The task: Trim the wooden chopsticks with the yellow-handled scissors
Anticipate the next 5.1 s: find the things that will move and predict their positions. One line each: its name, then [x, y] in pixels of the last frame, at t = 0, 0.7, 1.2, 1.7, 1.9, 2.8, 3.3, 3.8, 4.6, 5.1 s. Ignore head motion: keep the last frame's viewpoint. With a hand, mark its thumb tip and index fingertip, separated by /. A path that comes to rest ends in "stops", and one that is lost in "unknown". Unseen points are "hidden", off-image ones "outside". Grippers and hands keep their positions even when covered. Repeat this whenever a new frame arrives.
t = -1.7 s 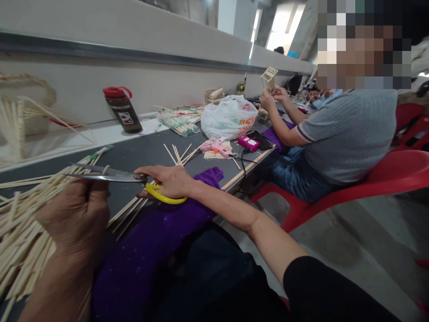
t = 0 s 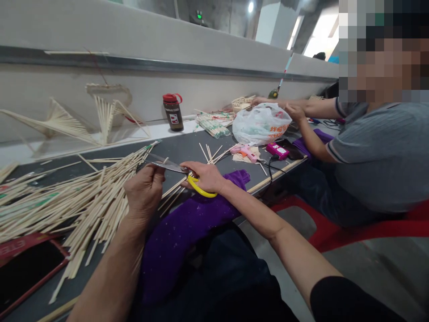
right hand: [181, 185]/[180, 167] [189, 180]/[181, 169] [189, 179]/[182, 169] [182, 186]/[180, 168] [182, 187]/[180, 167] [188, 179]/[181, 169] [187, 179]/[180, 168] [185, 180]/[179, 167] [179, 186]/[178, 166] [188, 182]/[179, 171]

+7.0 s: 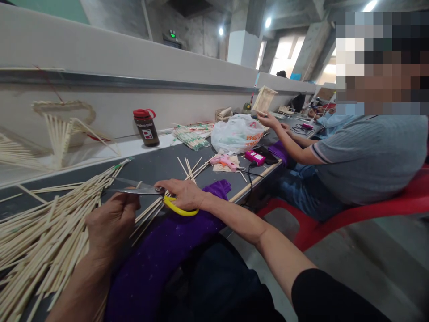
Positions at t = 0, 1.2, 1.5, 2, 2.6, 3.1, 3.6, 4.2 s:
left hand: [135, 197]/[137, 205] [135, 196]/[136, 203] [136, 196]/[137, 201] [135, 196]/[136, 201] [133, 199]/[136, 205] [130, 200]/[135, 206] [131, 200]/[136, 207] [135, 198]/[133, 193]

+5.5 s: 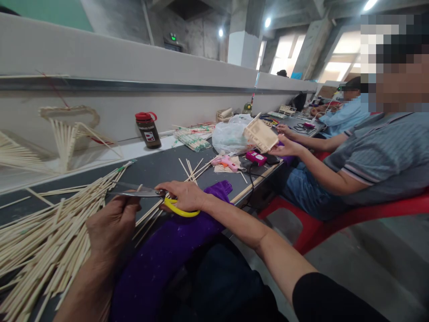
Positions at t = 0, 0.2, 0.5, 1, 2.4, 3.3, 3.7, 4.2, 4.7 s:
short wooden chopstick piece: [138, 191] [139, 191] [139, 190] [139, 189] [138, 189] [146, 194] stops
left hand: [136, 199]/[137, 204] [136, 200]/[137, 207] [137, 200]/[139, 207] [138, 198]/[139, 206] [138, 198]/[138, 204] [144, 201]/[149, 210] [145, 199]/[149, 208] [142, 200]/[147, 201] [141, 202]/[148, 211]
right hand: [159, 207]/[156, 190] [156, 210]/[155, 189] [160, 206]/[155, 190] [167, 202]/[157, 191] [162, 203]/[157, 191] [163, 212]/[157, 192] [173, 205]/[161, 195] [167, 207]/[159, 193] [162, 213]/[157, 191]

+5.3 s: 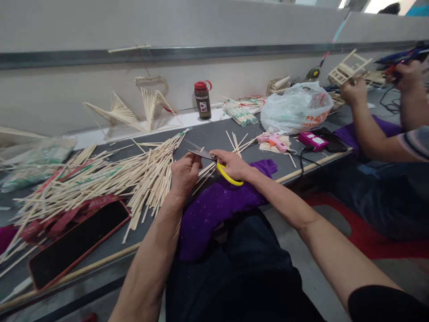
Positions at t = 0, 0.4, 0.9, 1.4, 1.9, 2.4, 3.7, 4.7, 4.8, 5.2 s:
left hand: [198, 158]/[200, 168] [198, 156]/[199, 164] [196, 158]/[200, 158] [199, 158]/[203, 162] [199, 156]/[201, 165] [198, 157]/[201, 156] [199, 156]/[201, 167] stops
right hand: [217, 168]/[207, 156] [215, 165]/[207, 155] [210, 170]/[207, 152] [211, 172]/[207, 154] [215, 167]/[208, 156] [215, 167]/[208, 156] [216, 166]/[208, 155] [209, 173]/[205, 153] [211, 173]/[205, 154] [216, 169]/[207, 156]

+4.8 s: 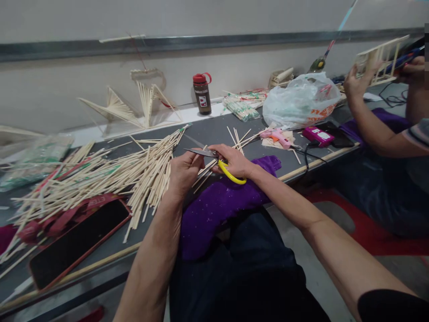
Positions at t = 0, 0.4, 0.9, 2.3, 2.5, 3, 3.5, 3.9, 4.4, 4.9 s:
right hand: [212, 170]/[206, 151] [218, 166]/[209, 153] [220, 165]/[210, 155] [213, 173]/[207, 152] [216, 173]/[209, 154] [222, 170]/[211, 157] [223, 170]/[211, 157] [221, 169]/[211, 155] [207, 171]/[199, 145] [209, 169]/[199, 152]

